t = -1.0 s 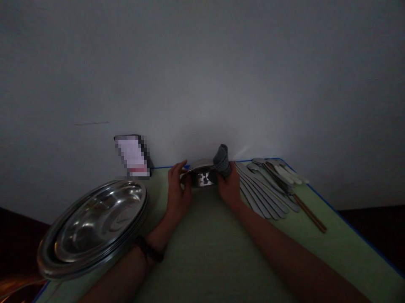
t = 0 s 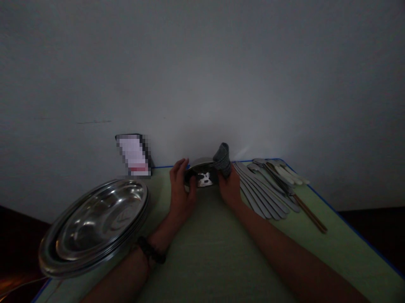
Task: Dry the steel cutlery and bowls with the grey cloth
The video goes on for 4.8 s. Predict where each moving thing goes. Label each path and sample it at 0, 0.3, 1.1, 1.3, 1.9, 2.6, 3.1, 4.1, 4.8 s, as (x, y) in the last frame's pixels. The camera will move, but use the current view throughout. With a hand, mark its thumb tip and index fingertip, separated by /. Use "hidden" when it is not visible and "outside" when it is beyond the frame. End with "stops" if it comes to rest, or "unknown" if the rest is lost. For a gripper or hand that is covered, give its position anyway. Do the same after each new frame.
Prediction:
grey cloth: (223, 159) (217, 161) (219, 161) (217, 161) (222, 160) (219, 162) (223, 161) (217, 165) (212, 169)
left hand: (195, 178)/(191, 162) (187, 175)/(186, 163) (190, 176)/(191, 162) (186, 175)/(187, 162) (192, 175)/(185, 161) (192, 175)/(192, 171) (198, 181)/(192, 165) unknown
right hand: (219, 170)/(218, 163) (213, 172)/(211, 170) (218, 174)/(215, 165) (215, 173)/(212, 170) (217, 170)/(215, 167) (212, 168)/(211, 168) (217, 166)/(217, 163) (216, 167)/(216, 166) (211, 170)/(211, 168)

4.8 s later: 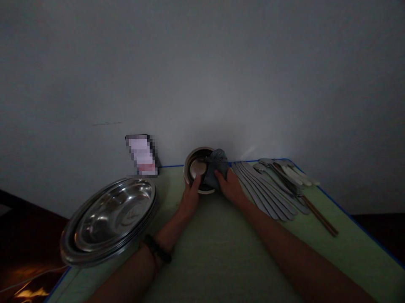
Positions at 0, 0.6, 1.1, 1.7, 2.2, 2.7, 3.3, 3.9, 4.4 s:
small steel bowl: (202, 171) (208, 181) (202, 177) (210, 180) (209, 181) (212, 187) (205, 181) stops
grey cloth: (217, 168) (221, 166) (224, 158) (208, 176) (205, 191) (232, 168) (218, 175) (223, 175) (222, 174)
left hand: (197, 174)/(197, 169) (201, 177)/(200, 169) (187, 168)/(199, 165) (191, 169)/(208, 168) (189, 169)/(203, 175) (193, 172)/(207, 172) unknown
right hand: (216, 170)/(216, 168) (221, 165)/(220, 164) (229, 166)/(224, 162) (202, 182)/(198, 174) (205, 200)/(206, 200) (238, 159)/(232, 155) (214, 176)/(215, 176) (225, 176)/(222, 176) (221, 177)/(220, 174)

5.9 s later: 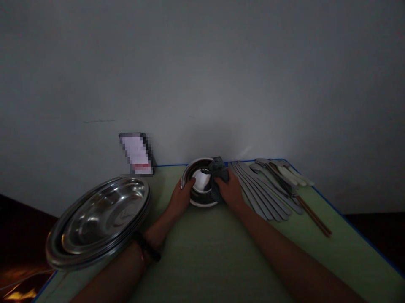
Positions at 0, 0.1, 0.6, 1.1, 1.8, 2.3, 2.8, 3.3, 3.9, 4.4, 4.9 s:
small steel bowl: (202, 182) (202, 182) (202, 181) (203, 182) (203, 182) (203, 182) (203, 182) (203, 182) (213, 191) (194, 172) (223, 160)
grey cloth: (218, 174) (218, 174) (218, 174) (218, 174) (218, 174) (218, 174) (218, 174) (218, 174) (221, 171) (215, 164) (238, 149)
left hand: (195, 177)/(196, 173) (195, 177)/(197, 174) (195, 177)/(196, 173) (195, 177)/(197, 174) (195, 178)/(197, 175) (195, 177)/(197, 174) (195, 178)/(197, 174) (195, 177)/(197, 174) (206, 193)/(208, 174) (183, 171)/(176, 156) (210, 148)/(214, 152)
right hand: (217, 177)/(216, 173) (217, 177)/(217, 172) (218, 177)/(217, 173) (218, 177)/(217, 173) (218, 177)/(216, 173) (218, 177)/(217, 173) (218, 177)/(216, 174) (217, 177)/(217, 173) (218, 170)/(220, 169) (215, 157)/(212, 157) (239, 143)/(234, 138)

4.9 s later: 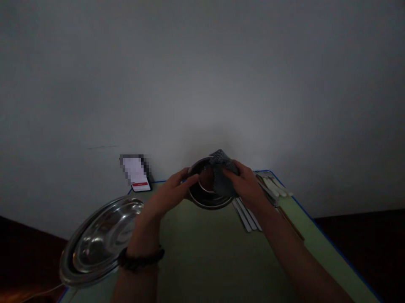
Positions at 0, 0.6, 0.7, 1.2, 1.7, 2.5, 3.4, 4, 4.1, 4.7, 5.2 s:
small steel bowl: (210, 183) (195, 168) (198, 168) (207, 197) (201, 178) (201, 175) (204, 199) (197, 172) (202, 182) (195, 172) (195, 178)
grey cloth: (223, 173) (213, 175) (216, 174) (214, 179) (216, 178) (217, 175) (207, 178) (215, 174) (219, 176) (212, 177) (229, 162)
left hand: (198, 177)/(203, 176) (189, 170)/(189, 156) (191, 170)/(192, 160) (201, 184)/(207, 185) (198, 175)/(198, 169) (199, 172)/(198, 166) (196, 184)/(198, 183) (190, 169)/(192, 165) (194, 174)/(198, 175) (189, 168)/(188, 162) (187, 170)/(186, 160)
right hand: (222, 168)/(219, 162) (213, 169)/(212, 167) (216, 169)/(215, 167) (214, 175)/(217, 176) (214, 173)/(214, 171) (217, 171)/(218, 170) (212, 180)/(214, 180) (216, 170)/(217, 171) (217, 173)/(218, 175) (213, 173)/(213, 170) (236, 158)/(230, 163)

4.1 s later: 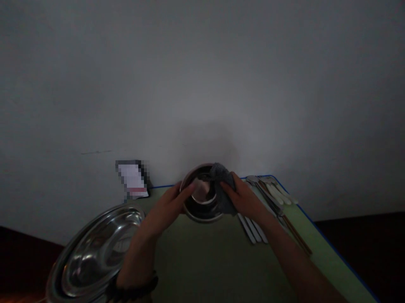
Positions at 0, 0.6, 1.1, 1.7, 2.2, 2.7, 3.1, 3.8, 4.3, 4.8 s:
small steel bowl: (205, 193) (197, 181) (197, 187) (193, 185) (208, 188) (203, 185) (215, 191) (204, 189) (197, 188) (211, 189)
grey cloth: (223, 185) (215, 186) (234, 171) (233, 174) (205, 191) (201, 199) (214, 189) (206, 201) (239, 164) (205, 185)
left hand: (197, 185)/(200, 184) (191, 178)/(190, 170) (190, 180)/(188, 167) (184, 175)/(183, 168) (196, 179)/(203, 174) (188, 172)/(200, 174) (203, 177)/(212, 180) unknown
right hand: (221, 183)/(222, 184) (217, 182)/(216, 178) (243, 166)/(235, 171) (244, 168)/(231, 167) (202, 196)/(194, 183) (199, 207)/(190, 200) (218, 192)/(208, 183) (219, 207)/(208, 196) (237, 168)/(230, 170) (200, 205)/(190, 198)

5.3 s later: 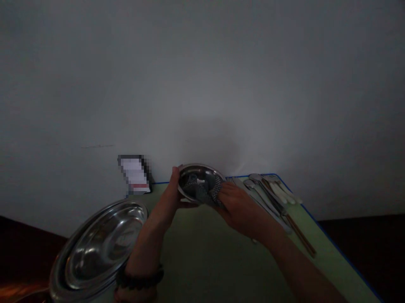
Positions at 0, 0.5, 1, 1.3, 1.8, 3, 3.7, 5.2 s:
small steel bowl: (201, 183) (201, 204) (206, 200) (209, 204) (206, 203) (203, 216) (198, 201) (201, 178)
grey cloth: (207, 188) (230, 163) (208, 195) (216, 199) (226, 196) (213, 210) (226, 196) (227, 192)
left hand: (179, 167)/(192, 172) (196, 177)/(192, 179) (199, 174)/(192, 173) (208, 179)/(195, 172) (193, 172)/(185, 174) (207, 186)/(205, 206) (181, 175)/(184, 183) (178, 168)/(185, 191)
right hand: (212, 203)/(209, 206) (241, 165)/(236, 172) (216, 188)/(207, 176) (216, 181)/(217, 189) (223, 178)/(215, 180) (215, 183)/(208, 186) (221, 175)/(213, 179) (230, 190)/(232, 170)

